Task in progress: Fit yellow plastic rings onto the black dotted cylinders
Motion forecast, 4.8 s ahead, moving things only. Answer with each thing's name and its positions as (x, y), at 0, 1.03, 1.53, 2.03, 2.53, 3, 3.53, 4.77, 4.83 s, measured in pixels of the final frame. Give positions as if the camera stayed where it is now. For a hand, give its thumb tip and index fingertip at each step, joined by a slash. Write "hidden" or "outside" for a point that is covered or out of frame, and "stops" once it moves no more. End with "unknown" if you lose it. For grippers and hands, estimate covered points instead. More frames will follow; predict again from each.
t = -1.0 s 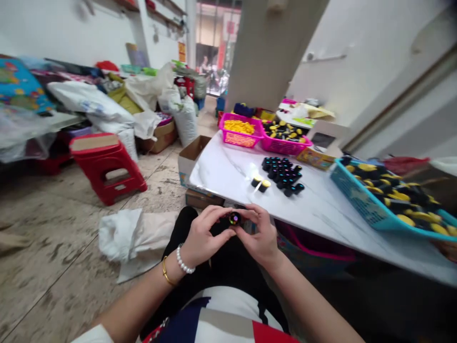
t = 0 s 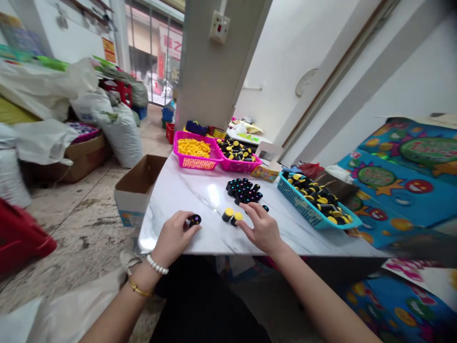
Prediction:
pair of yellow-capped black cylinders: (232, 217) (255, 146) hidden hidden hidden hidden hidden hidden hidden
yellow plastic ring: hidden hidden hidden hidden (210, 158) (195, 219) (197, 219) (200, 221) (199, 217)
right hand: (240, 221)/(241, 205) (251, 145)/(254, 148) (240, 133)/(239, 138) (199, 159)/(199, 157) (210, 160)/(206, 164) (197, 216)/(201, 216) stops

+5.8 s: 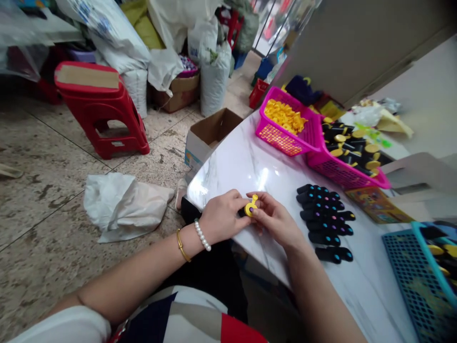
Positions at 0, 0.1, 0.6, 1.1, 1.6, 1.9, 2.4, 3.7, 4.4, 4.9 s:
black dotted cylinder: (244, 212) (245, 210) (244, 209) (242, 206) (247, 209) (305, 184) (310, 157) hidden hidden hidden
yellow plastic ring: (251, 209) (252, 209) (251, 208) (249, 207) (253, 209) (311, 181) (321, 156) hidden hidden hidden
left hand: (255, 215)/(253, 208) (254, 217)/(253, 208) (254, 217)/(252, 208) (248, 215)/(244, 211) (251, 219)/(243, 209) (274, 201)/(270, 187) (298, 153)/(292, 161) (295, 171)/(284, 174) (291, 179)/(283, 179) (286, 178)/(283, 180)
right hand: (254, 205)/(249, 195) (262, 196)/(253, 196) (252, 206)/(255, 199) (252, 212)/(252, 204) (256, 208)/(250, 202) (308, 187)/(308, 178) (318, 160)/(316, 148) unknown

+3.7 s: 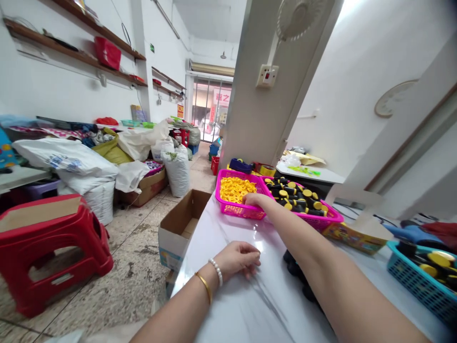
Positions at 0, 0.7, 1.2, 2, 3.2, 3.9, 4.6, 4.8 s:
handful of yellow plastic rings: hidden hidden hidden (247, 268) (251, 257) stops
left hand: (265, 255)/(261, 256) (268, 262)/(264, 261) (265, 260)/(264, 261) (239, 237)/(241, 239) outside/(301, 336) outside outside outside

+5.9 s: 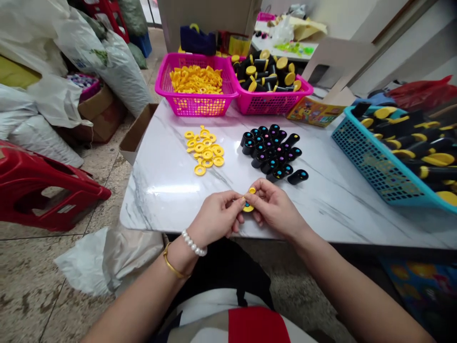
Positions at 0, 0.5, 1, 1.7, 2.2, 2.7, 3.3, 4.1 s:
yellow plastic ring: (248, 204) (247, 210) (247, 207) (229, 96) hidden hidden hidden hidden
black dotted cylinder: (245, 208) (244, 215) (240, 211) (225, 112) hidden hidden hidden hidden
yellow plastic ring: (200, 171) (200, 171) (200, 171) (200, 171) (208, 169) (283, 218) (324, 197) (297, 217)
black dotted cylinder: (298, 176) (298, 176) (298, 176) (298, 176) (298, 176) (298, 176) (298, 176) (261, 210)
left hand: (248, 203)/(249, 216) (253, 218)/(254, 208) (248, 218)/(246, 211) (202, 181)/(203, 177) (195, 174)/(201, 179) (277, 223)/(281, 222) (309, 217)/(296, 196) (267, 216)/(264, 206)
right hand: (245, 197)/(251, 198) (251, 199)/(253, 203) (246, 208)/(247, 207) (228, 103)/(225, 99) (271, 70)/(275, 67) (283, 215)/(278, 217) (330, 200)/(312, 176) (300, 218)/(295, 214)

